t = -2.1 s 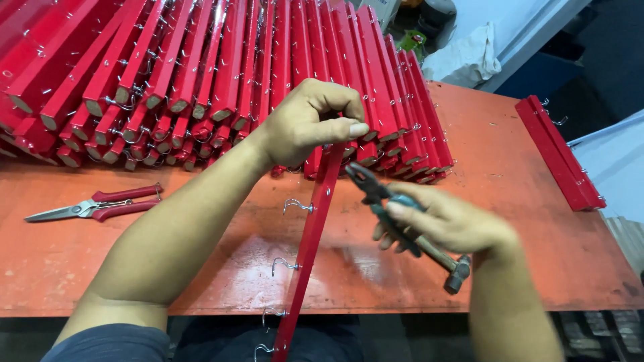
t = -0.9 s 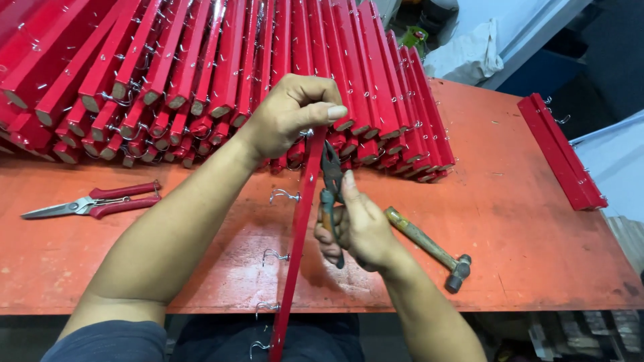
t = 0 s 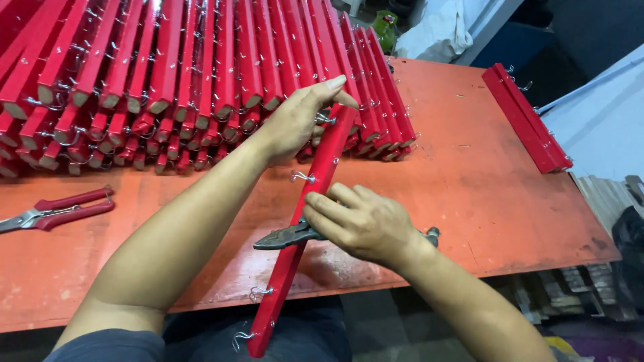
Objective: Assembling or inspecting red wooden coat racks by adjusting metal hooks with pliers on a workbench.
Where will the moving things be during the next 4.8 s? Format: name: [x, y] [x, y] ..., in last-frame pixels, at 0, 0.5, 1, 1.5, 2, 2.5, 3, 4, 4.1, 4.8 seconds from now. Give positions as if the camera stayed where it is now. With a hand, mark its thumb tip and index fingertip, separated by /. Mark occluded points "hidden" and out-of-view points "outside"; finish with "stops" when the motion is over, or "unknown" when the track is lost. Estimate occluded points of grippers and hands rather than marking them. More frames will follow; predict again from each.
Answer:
pliers with teal handles: [300, 233] [365, 205] [427, 111] [401, 27] [368, 26] [364, 19] [381, 28] [539, 125] [538, 124] [529, 118]
red wooden rack with hooks: [302, 226] [345, 200] [334, 91] [381, 53] [362, 56] [357, 55] [357, 53] [353, 58] stops
red wooden rack with hooks: [534, 116] [534, 116] [534, 116] [534, 116] [534, 116] [534, 116] [534, 116] [534, 116] [534, 116] [522, 98]
red wooden rack with hooks: [516, 121] [516, 121] [516, 121] [516, 121] [516, 121] [516, 121] [516, 121] [516, 121] [516, 121] [507, 107]
left hand: [340, 83]/[359, 107] [397, 96]/[411, 70] [400, 59]/[409, 80] [380, 62]/[376, 50] [370, 84]/[365, 62] [357, 85]/[356, 55] [364, 77]/[359, 51] [480, 175]/[495, 137] [479, 176]/[492, 138] [476, 177]/[484, 146]
right hand: [318, 214]/[305, 207] [383, 190]/[367, 177] [422, 114]/[426, 100] [386, 49]/[399, 58] [362, 50]/[374, 51] [356, 46]/[372, 43] [373, 42]/[376, 57] [518, 142]/[548, 133] [519, 139]/[550, 133] [508, 136]/[536, 129]

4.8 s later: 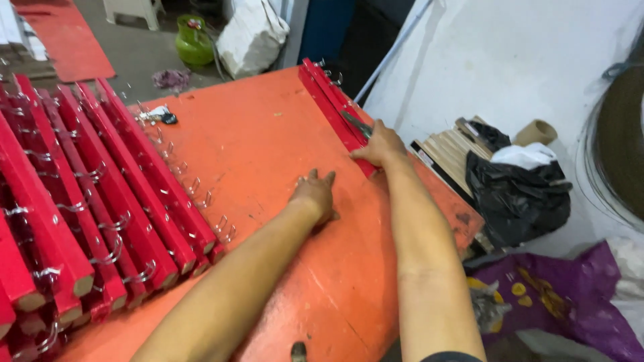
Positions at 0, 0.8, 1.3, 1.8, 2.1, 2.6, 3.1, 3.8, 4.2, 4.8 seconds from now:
pliers with teal handles: [360, 126] [293, 189] [277, 190] [237, 181] [234, 181] [224, 234] outside hidden hidden outside
red wooden rack with hooks: [343, 106] [244, 204] [192, 249] [211, 207] [172, 229] hidden hidden hidden hidden hidden
red wooden rack with hooks: [334, 121] [253, 193] [230, 204] [243, 216] stops
left hand: [339, 217]/[332, 174] [291, 231]/[275, 215] [265, 233]/[269, 217] [231, 225]/[233, 234] [207, 224]/[214, 234] [44, 232]/[58, 204] outside unknown
right hand: [349, 155]/[373, 133] [286, 220]/[313, 195] [266, 216]/[298, 196] [258, 190]/[266, 174] [267, 190]/[262, 173] [227, 215]/[231, 207] outside unknown

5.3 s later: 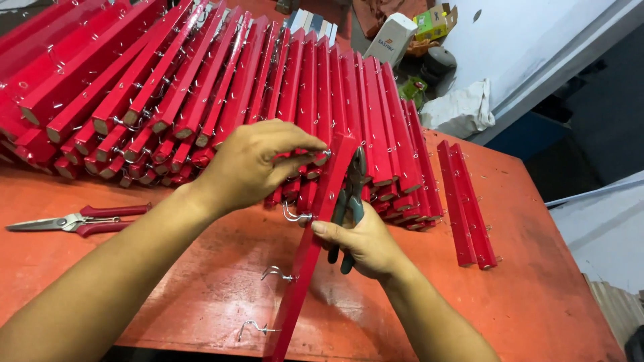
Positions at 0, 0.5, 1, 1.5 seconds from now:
pliers with teal handles: [350, 201] [348, 209] [346, 215] [374, 213]
red wooden rack with hooks: [308, 249] [307, 255] [306, 259] [296, 266]
left hand: [313, 157]/[323, 146] [338, 101]/[365, 143] [344, 118]/[346, 158] [343, 136]/[324, 168]
right hand: [304, 223]/[317, 225] [307, 234]/[317, 234] [303, 247]/[312, 241] [372, 233]/[368, 240]

